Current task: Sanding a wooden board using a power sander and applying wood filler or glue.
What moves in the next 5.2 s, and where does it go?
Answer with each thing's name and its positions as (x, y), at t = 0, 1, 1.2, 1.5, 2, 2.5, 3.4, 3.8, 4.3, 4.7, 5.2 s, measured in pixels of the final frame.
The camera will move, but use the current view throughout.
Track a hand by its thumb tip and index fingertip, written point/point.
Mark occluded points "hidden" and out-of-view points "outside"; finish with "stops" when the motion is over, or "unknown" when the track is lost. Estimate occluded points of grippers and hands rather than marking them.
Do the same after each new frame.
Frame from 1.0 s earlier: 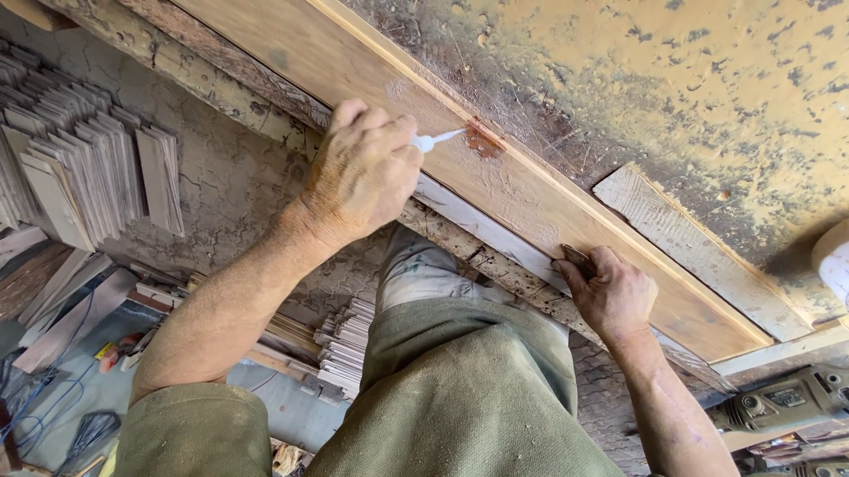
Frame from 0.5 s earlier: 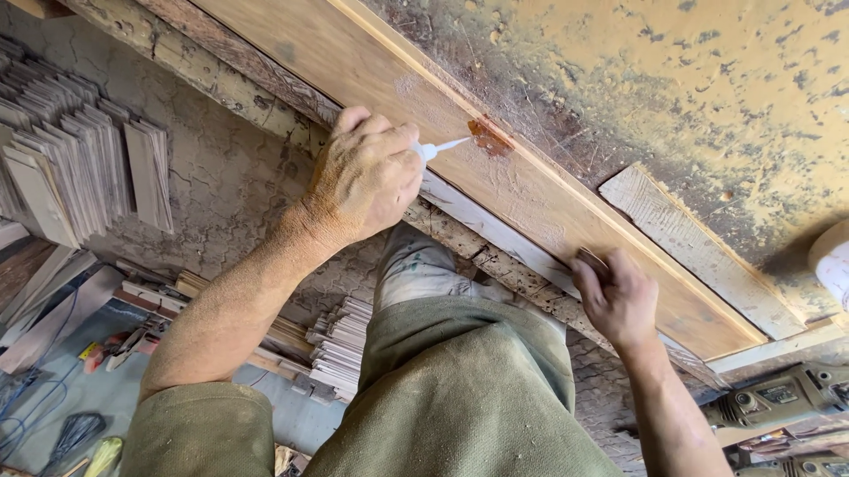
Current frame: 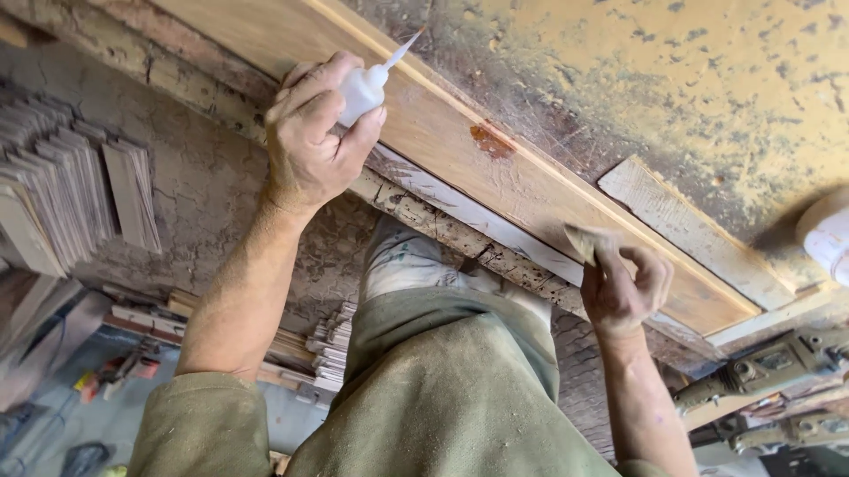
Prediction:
small white glue bottle with nozzle: (361, 93) (288, 19) (279, 22) (300, 17) (369, 161) (389, 168) (388, 203) (413, 275) (195, 152) outside (99, 53)
worn piece of sandpaper: (588, 244) (246, 92) (424, 136) (346, 96) hidden (586, 257) (809, 450) (743, 453) (388, 352) (353, 325) (395, 342)
left hand: (379, 108)/(354, 112) (301, 32)/outside (299, 41)/(251, 19) (317, 50)/(288, 4) (386, 162)/(372, 170) (406, 170)/(386, 175) (380, 195)/(376, 183) (423, 266)/(424, 256) (232, 141)/(222, 163) outside (140, 45)/(142, 77)
right hand: (600, 244)/(605, 253) (374, 143)/(359, 102) (471, 196)/(466, 163) (425, 174)/(427, 140) (461, 190)/(440, 160) (545, 248)/(559, 215) (502, 216)/(497, 193) (660, 277)/(653, 272) (524, 244)/(511, 225) (472, 287)/(479, 263) (479, 300)/(488, 287)

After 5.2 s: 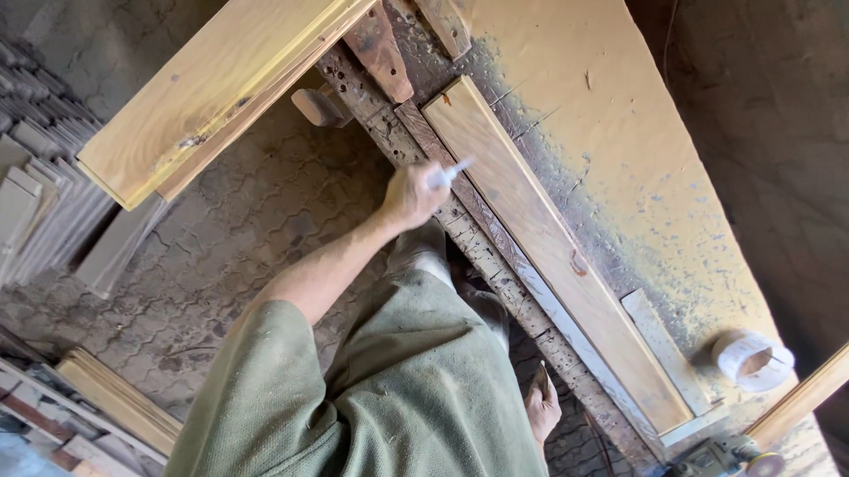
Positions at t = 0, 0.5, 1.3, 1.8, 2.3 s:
small white glue bottle with nozzle: (442, 178) (554, 196) (690, 407) (751, 412) (760, 410)
worn piece of sandpaper: (545, 379) (540, 395) outside outside outside
left hand: (446, 176)/(434, 189) (557, 201)/(572, 187) (669, 398)/(686, 392) (735, 402)/(748, 404) (649, 411)/(650, 400)
right hand: (538, 380)/(543, 372) (517, 385)/(521, 376) outside (663, 425)/(695, 449) outside

